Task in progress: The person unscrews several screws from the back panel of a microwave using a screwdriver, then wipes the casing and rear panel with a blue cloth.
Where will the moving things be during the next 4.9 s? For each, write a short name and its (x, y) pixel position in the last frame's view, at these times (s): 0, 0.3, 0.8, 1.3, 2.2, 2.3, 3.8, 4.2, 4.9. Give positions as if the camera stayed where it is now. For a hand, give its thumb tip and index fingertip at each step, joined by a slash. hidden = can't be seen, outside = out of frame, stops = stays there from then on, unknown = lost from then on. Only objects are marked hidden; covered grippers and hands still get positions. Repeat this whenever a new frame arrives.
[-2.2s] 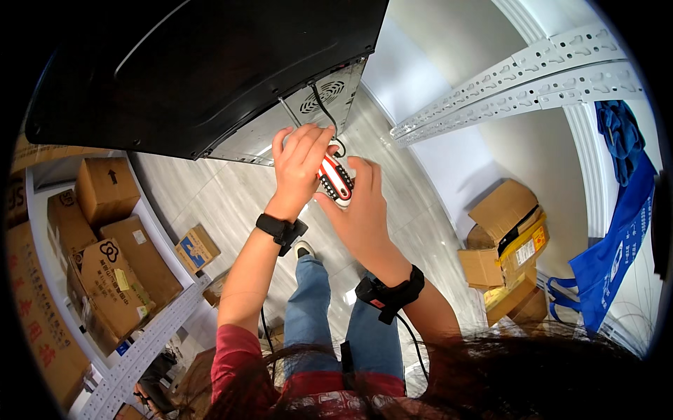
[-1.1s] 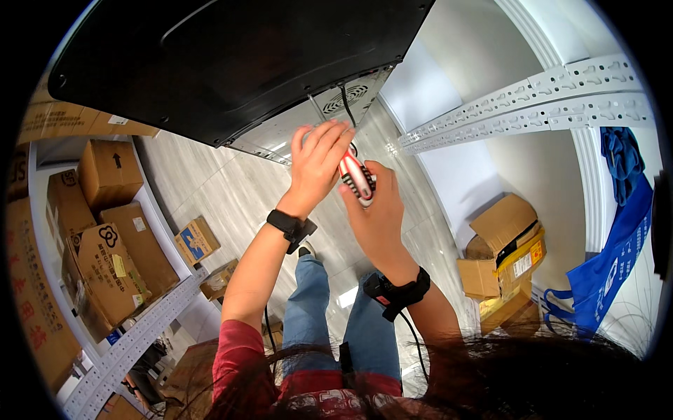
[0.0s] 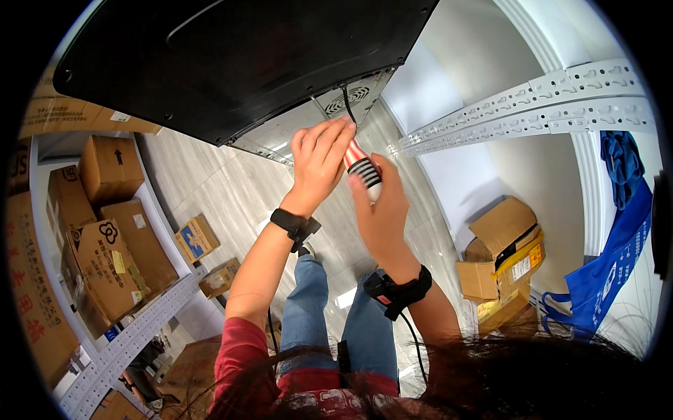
screwdriver with stars-and-stripes handle: (353, 155) (361, 154) (358, 158) (345, 165) (341, 165) (340, 165) (349, 162) stops
left hand: (343, 146)/(354, 124) (349, 147)/(360, 125) (345, 148)/(360, 126) (334, 156)/(348, 138) (341, 151)/(347, 133) (339, 150)/(344, 133) (344, 154)/(355, 134) (343, 152)/(354, 134) (339, 155)/(351, 137)
right hand: (357, 172)/(376, 154) (355, 182)/(378, 157) (353, 178)/(374, 162) (343, 178)/(357, 164) (342, 184)/(364, 162) (340, 186)/(362, 164) (344, 184)/(367, 165) stops

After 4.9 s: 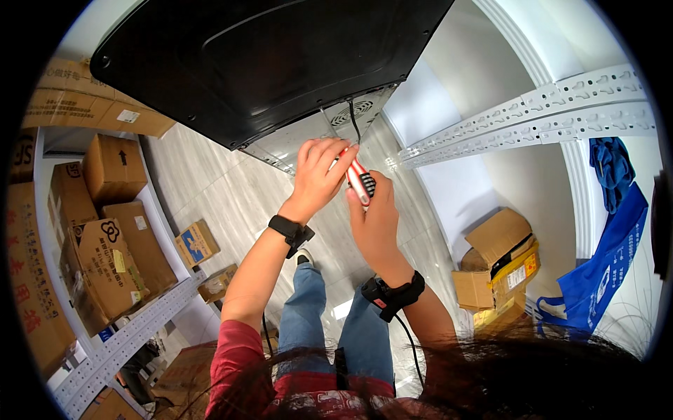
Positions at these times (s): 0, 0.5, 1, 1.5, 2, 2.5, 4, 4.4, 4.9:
screwdriver with stars-and-stripes handle: (352, 168) (353, 174) (493, 252) (606, 247) (604, 205) (604, 205) (611, 205) stops
blue cloth: (610, 170) (610, 170) (610, 170) (610, 170) (597, 155) (633, 187) outside outside outside
left hand: (344, 163)/(356, 148) (345, 169)/(360, 154) (496, 235)/(534, 226) (589, 246)/(596, 240) (587, 184)/(608, 167) (621, 170)/(636, 170) outside outside unknown
right hand: (348, 191)/(371, 172) (363, 188)/(371, 180) (474, 274)/(487, 246) (588, 247)/(590, 247) (585, 205)/(594, 213) (586, 206)/(602, 209) outside outside outside

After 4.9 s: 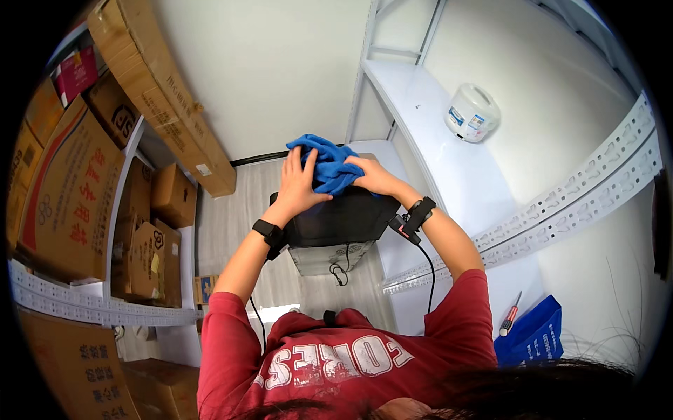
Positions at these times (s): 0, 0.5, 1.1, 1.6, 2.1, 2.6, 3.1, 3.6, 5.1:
blue cloth: (328, 165) (334, 163) (315, 176) (298, 198) (295, 200) (315, 221) (345, 215) (346, 224) (326, 274)
left hand: (325, 191)/(312, 147) (298, 160)/(291, 150) (293, 164)/(291, 152) (281, 209)/(270, 195) (287, 226)/(286, 209) (305, 249)/(299, 232) (361, 217)/(350, 185) (352, 225)/(350, 190) (319, 282)/(314, 264)
right hand: (346, 180)/(342, 163) (328, 181)/(330, 145) (326, 193)/(318, 170) (309, 234)/(297, 221) (289, 227)/(283, 210) (326, 233)/(318, 221) (325, 243)/(331, 224) (325, 239)/(328, 227) (328, 290)/(331, 272)

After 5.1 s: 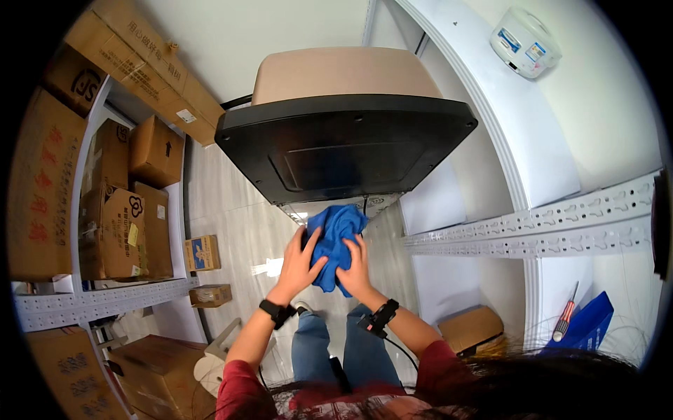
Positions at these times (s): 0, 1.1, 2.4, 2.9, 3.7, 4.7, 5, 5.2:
blue cloth: (334, 241) (331, 249) (331, 255) stops
black power cord with plug: (365, 205) (354, 226) (366, 231) (365, 231) (374, 238) (363, 247) (347, 244) (332, 239)
left hand: (324, 255)/(316, 228) (346, 239)/(346, 228) (342, 238)/(332, 235) (337, 236)/(333, 234) (343, 234)/(339, 227) (335, 236)/(332, 223) (335, 227)/(333, 217) (330, 219)/(328, 212)
right hand: (337, 264)/(342, 239) (341, 243)/(337, 237) (349, 235)/(349, 229) (347, 246)/(338, 236) (351, 235)/(353, 233) (355, 222)/(355, 221) (341, 220)/(336, 218) (334, 217)/(332, 208)

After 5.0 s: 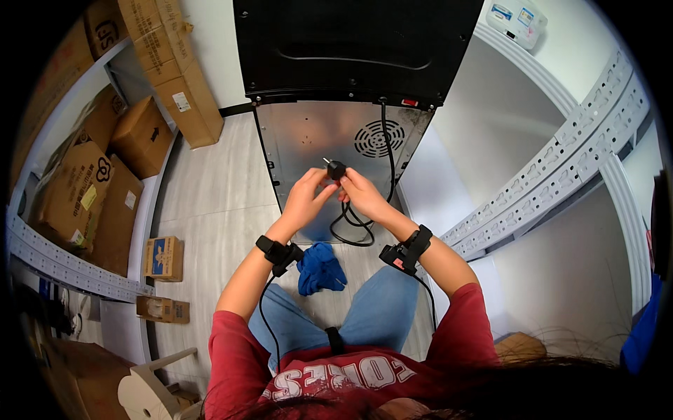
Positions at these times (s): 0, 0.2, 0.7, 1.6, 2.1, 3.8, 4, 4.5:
black power cord with plug: (349, 213) (326, 201) (324, 200) stops
left hand: (331, 188)/(330, 174) (326, 167)/(324, 159) (306, 158)/(301, 142) (306, 157)/(257, 124) (309, 155)/(258, 124) (309, 152)/(263, 132) stops
right hand: (341, 178)/(334, 180) (331, 167)/(330, 158) (312, 156)/(315, 140) (312, 153)/(316, 139) (311, 150)/(316, 138) (315, 147)/(332, 105) (315, 146)/(334, 107) (316, 153)/(338, 106)

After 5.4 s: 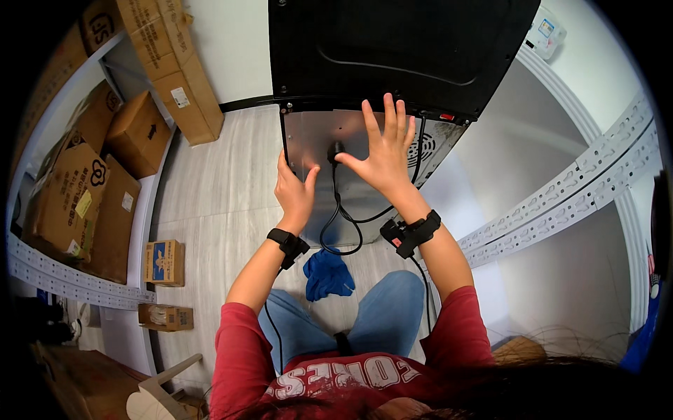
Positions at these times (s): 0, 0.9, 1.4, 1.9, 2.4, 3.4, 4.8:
blue cloth: (328, 274) (328, 274) (328, 274) (326, 274) (279, 268) (351, 165) (371, 223)
left hand: (317, 168)/(282, 150) (311, 190)/(284, 170) (317, 253)/(312, 249) (314, 274)/(311, 270) (276, 252)/(279, 243) (381, 188)/(377, 146) (383, 257)/(385, 240)
right hand: (339, 158)/(364, 101) (332, 210)/(340, 181) (325, 293)/(320, 291) (329, 280)/(324, 258) (285, 265)/(288, 250) (357, 196)/(388, 137) (368, 231)/(367, 218)

